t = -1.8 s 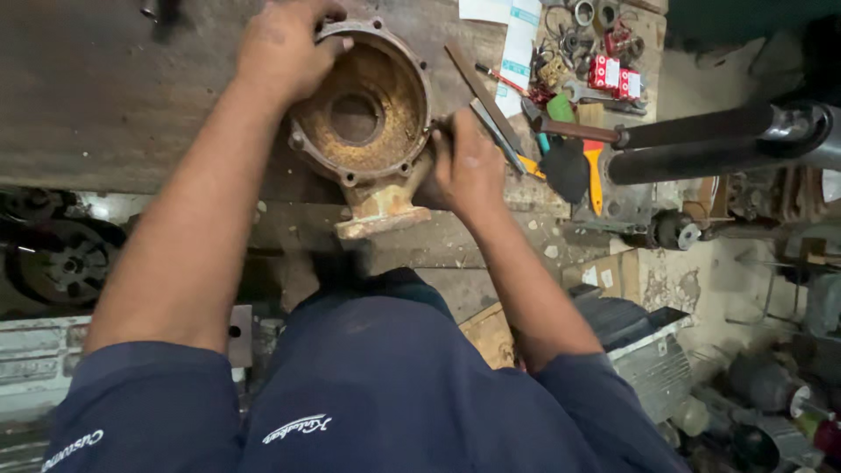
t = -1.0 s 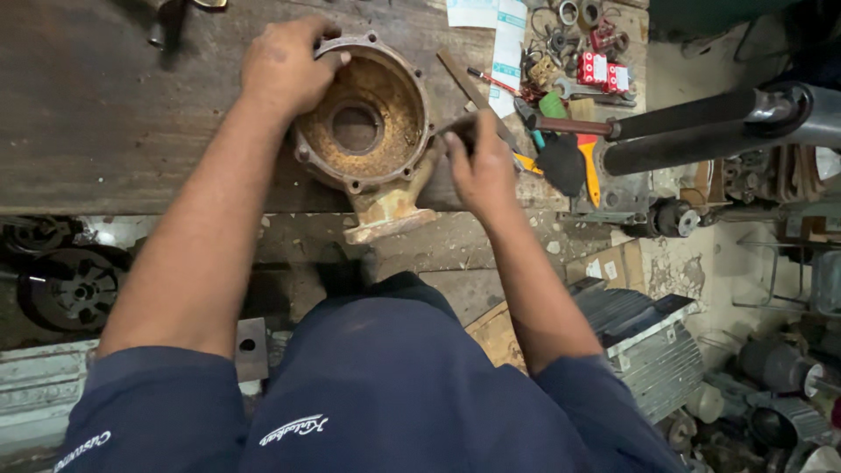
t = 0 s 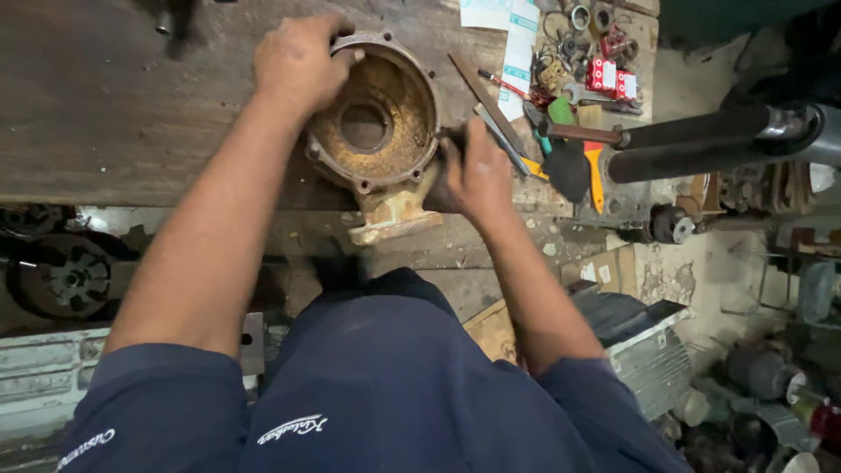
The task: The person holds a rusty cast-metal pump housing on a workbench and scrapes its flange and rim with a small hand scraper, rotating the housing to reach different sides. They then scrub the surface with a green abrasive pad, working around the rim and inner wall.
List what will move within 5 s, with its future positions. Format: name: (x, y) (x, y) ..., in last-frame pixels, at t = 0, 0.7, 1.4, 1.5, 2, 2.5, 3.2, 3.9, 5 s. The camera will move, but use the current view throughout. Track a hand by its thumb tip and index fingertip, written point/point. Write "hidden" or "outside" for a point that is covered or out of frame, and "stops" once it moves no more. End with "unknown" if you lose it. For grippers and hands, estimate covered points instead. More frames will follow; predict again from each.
right hand: (444, 139)/(459, 129) (445, 146)/(458, 140) (439, 154)/(451, 151) (442, 148)/(460, 143) (440, 143)/(453, 140) (443, 137)/(457, 134) (447, 148)/(463, 140) (445, 147)/(460, 143) (433, 153)/(448, 149)

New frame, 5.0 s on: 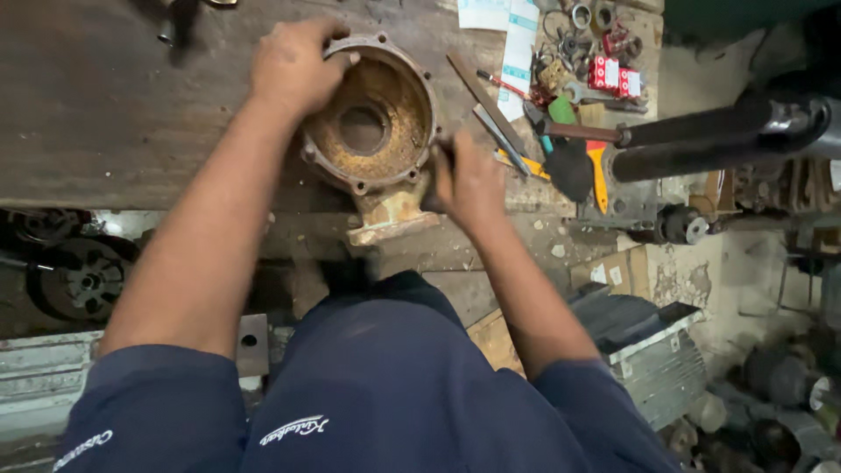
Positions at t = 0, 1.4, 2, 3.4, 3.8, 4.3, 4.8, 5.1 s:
rusty cast-metal pump housing: (372, 127) (363, 113) (346, 119) (365, 114) (374, 112) (378, 136) stops
dark piece of abrasive paper: (435, 184) (416, 171) (439, 184) (462, 173) (449, 192) (458, 167) (446, 185) (449, 184)
left hand: (355, 58)/(340, 31) (356, 43)/(329, 18) (314, 54)/(281, 40) (332, 51)/(320, 21) (341, 48)/(326, 19) (353, 75)/(333, 37) (355, 75)/(338, 53) (358, 76)/(337, 56)
right hand: (434, 154)/(449, 150) (410, 166)/(416, 139) (424, 196)/(434, 166) (458, 170)/(455, 154) (444, 193)/(441, 173) (450, 163)/(463, 154) (441, 177)/(456, 166) (438, 181)/(451, 173)

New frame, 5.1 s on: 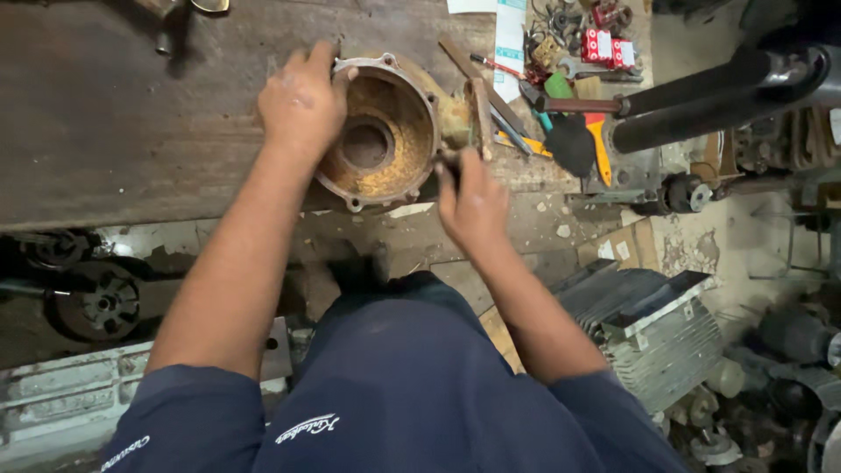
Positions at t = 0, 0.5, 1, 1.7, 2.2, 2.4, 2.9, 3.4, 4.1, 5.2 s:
rusty cast-metal pump housing: (381, 133) (381, 133) (381, 134) (380, 132) (379, 133) (378, 133) (377, 129) (345, 128) (318, 143) (323, 146)
dark piece of abrasive paper: (452, 171) (451, 161) (450, 161) (443, 173) (446, 168) (429, 192) (438, 180) (379, 136) (342, 113) (363, 114)
left hand: (351, 72)/(330, 54) (349, 69)/(331, 51) (351, 71)/(331, 51) (348, 73)/(329, 49) (348, 71)/(331, 49) (347, 69)/(330, 47) (348, 71)/(318, 43) (373, 97)/(366, 100) (355, 105)/(339, 95) (368, 108)/(350, 108)
right hand: (441, 169)/(453, 160) (440, 169)/(450, 164) (439, 176)/(448, 162) (433, 180)/(441, 169) (436, 181)/(445, 170) (428, 180)/(436, 171) (431, 177)/(442, 157) (406, 128)/(398, 104) (401, 112)/(411, 82) (406, 114)/(417, 86)

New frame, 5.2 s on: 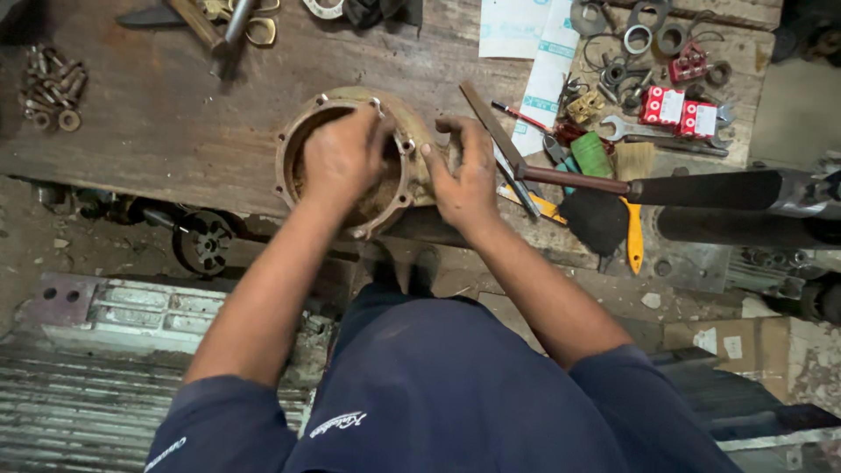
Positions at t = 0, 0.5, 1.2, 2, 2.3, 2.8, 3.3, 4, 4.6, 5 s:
left hand: (394, 137)/(379, 135) (402, 133)/(386, 134) (407, 134)/(391, 135) (403, 136)/(386, 136) (403, 137)/(387, 136) (414, 142)/(395, 141) (390, 143)/(377, 132) (399, 139)/(379, 135) (405, 154)/(386, 146) (404, 154)/(385, 148)

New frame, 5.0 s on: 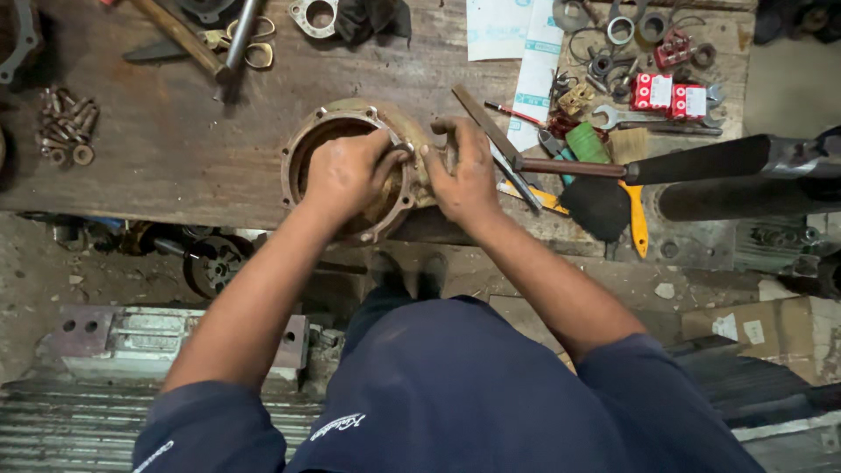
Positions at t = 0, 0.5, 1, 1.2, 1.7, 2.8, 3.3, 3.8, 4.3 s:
dark piece of abrasive paper: (389, 155) (385, 152) (375, 149) (379, 153) (375, 148) (407, 156) (413, 150) (409, 146) (408, 164)
left hand: (404, 160)/(385, 156) (401, 162)/(390, 152) (396, 158)/(381, 148) (395, 162)/(376, 157) (389, 153)/(373, 134) (415, 159)/(396, 149) (412, 159)/(405, 144) (410, 154)/(404, 143) (408, 166)/(402, 151)
right hand: (427, 149)/(440, 125) (426, 150)/(438, 125) (426, 148)/(438, 126) (425, 149)/(437, 127) (425, 150)/(437, 127) (438, 141)/(455, 116) (448, 130)/(466, 107) stops

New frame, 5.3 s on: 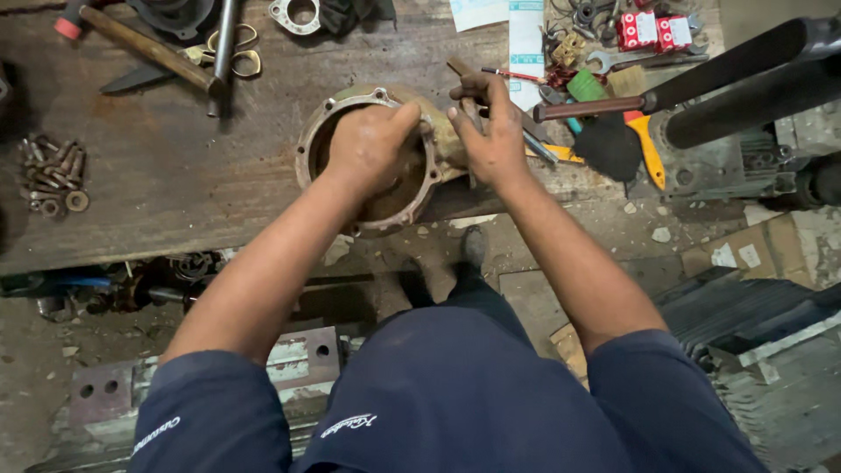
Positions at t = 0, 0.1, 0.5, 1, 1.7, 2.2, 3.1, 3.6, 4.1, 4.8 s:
rusty cast-metal pump housing: (376, 156) (376, 158) (374, 158) (374, 157) (376, 155) (385, 158) (404, 151) stops
dark piece of abrasive paper: (414, 137) (422, 158) (405, 126) (410, 152) (423, 180) (339, 180) (466, 169) (464, 170) (459, 170) (441, 208)
left hand: (417, 155)/(409, 133) (414, 155)/(414, 136) (407, 151)/(401, 130) (420, 163)/(407, 151) (420, 176)/(421, 164) (340, 157)/(322, 154) (353, 118)/(348, 83) stops
right hand: (453, 111)/(467, 82) (453, 111)/(467, 81) (453, 112)/(465, 82) (452, 109)/(465, 83) (453, 108)/(467, 80) (434, 174)/(448, 144) (470, 181)/(471, 157) (476, 194)/(467, 159) (469, 196)/(458, 165) (453, 216)/(447, 188)

